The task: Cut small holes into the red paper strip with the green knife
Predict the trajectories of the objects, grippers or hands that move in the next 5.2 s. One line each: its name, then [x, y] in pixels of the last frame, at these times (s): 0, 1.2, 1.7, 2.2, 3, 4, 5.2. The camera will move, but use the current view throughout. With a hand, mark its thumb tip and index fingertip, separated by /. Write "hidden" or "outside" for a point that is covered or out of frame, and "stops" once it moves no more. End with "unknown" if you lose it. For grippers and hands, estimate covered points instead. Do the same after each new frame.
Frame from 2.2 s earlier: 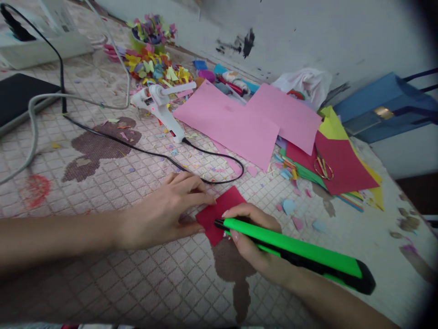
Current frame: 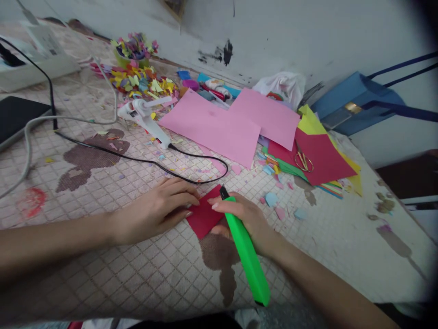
small red paper strip: [207, 212] [207, 212] [206, 214] [207, 214] [206, 214] [203, 208] [196, 215]
green utility knife: [245, 247] [262, 248] [261, 252] [258, 256] [257, 257] [241, 255] [260, 192]
left hand: [189, 208]/[201, 209] [207, 206]/[204, 204] [210, 205]/[205, 205] [203, 206]/[206, 204] [199, 201]/[204, 206] [202, 197]/[201, 191] [192, 204]/[199, 199]
right hand: [210, 229]/[210, 210] [218, 208]/[221, 198] [217, 210]/[221, 199] [217, 210]/[221, 201] [217, 209]/[220, 200] [222, 228]/[220, 222] [242, 183]/[234, 189]

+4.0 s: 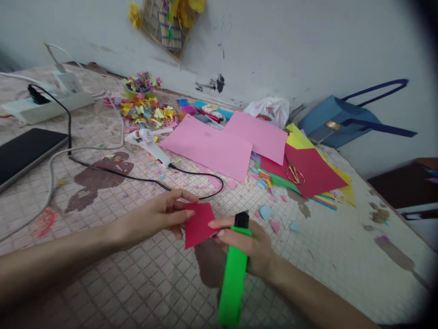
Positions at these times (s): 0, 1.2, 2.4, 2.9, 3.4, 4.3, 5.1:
small red paper strip: [200, 224] [194, 231] [194, 231] [196, 227] [196, 229] stops
green utility knife: [235, 270] [252, 207] [250, 198] [251, 197] [250, 199] [249, 209] [251, 245]
left hand: [199, 213]/[199, 207] [190, 220]/[196, 215] [188, 212]/[188, 215] [186, 213]/[193, 210] [186, 214]/[197, 207] [184, 210]/[181, 213] [186, 295]/[220, 306]
right hand: [218, 243]/[216, 237] [235, 199]/[229, 205] [239, 189]/[231, 196] [240, 189]/[231, 196] [240, 191]/[229, 196] [239, 200]/[223, 207] [219, 240]/[210, 227]

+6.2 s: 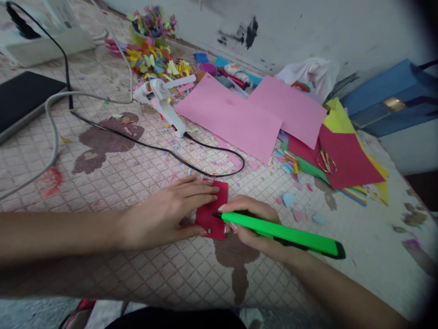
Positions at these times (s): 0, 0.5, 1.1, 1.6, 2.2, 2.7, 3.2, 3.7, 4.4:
green utility knife: [281, 234] [280, 229] [279, 228] [279, 228] [278, 231] [279, 225] stops

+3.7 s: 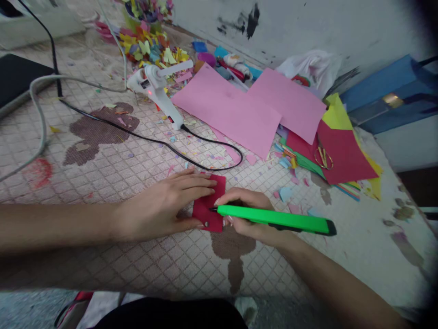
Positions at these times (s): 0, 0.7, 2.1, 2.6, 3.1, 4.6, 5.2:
small red paper strip: [209, 203] [209, 203] [208, 204] [209, 203] [209, 203] [215, 213] [207, 216]
green utility knife: [275, 219] [276, 219] [284, 232] [280, 234] [280, 240] [292, 217] [291, 234]
left hand: [204, 222]/[221, 192] [204, 222]/[221, 192] [191, 222]/[221, 193] [192, 222]/[221, 193] [191, 220]/[221, 193] [206, 225]/[231, 201] [204, 234]/[218, 206]
right hand: [230, 216]/[216, 209] [230, 216]/[218, 207] [232, 215]/[221, 208] [231, 217]/[218, 210] [228, 218]/[216, 213] [244, 216]/[237, 209] [237, 220]/[227, 217]

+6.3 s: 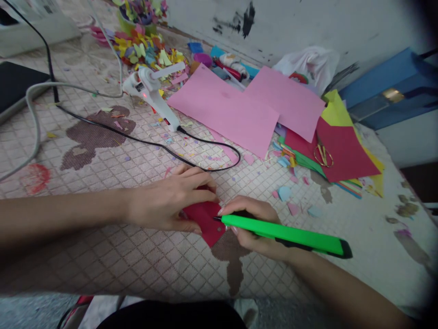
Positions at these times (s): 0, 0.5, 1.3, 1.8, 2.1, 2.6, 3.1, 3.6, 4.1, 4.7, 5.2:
green utility knife: [285, 235] [285, 239] [285, 236] [285, 236] [284, 236] [288, 235] [287, 239] [286, 239] [287, 245] [289, 240] [287, 240]

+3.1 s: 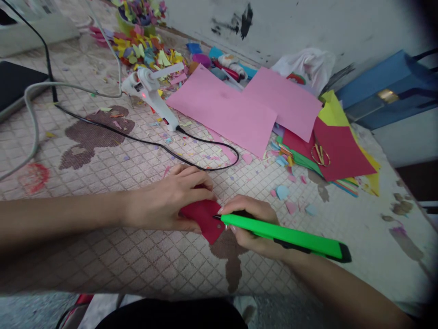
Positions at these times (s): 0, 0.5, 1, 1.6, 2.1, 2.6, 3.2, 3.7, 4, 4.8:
left hand: [204, 227]/[215, 206] [202, 225]/[215, 208] [204, 228]/[215, 205] [201, 224]/[212, 203] [201, 224]/[212, 203] [201, 224]/[212, 203] [201, 224]/[212, 202] [201, 224]/[212, 202] [201, 225]/[212, 203] [202, 225]/[207, 200]

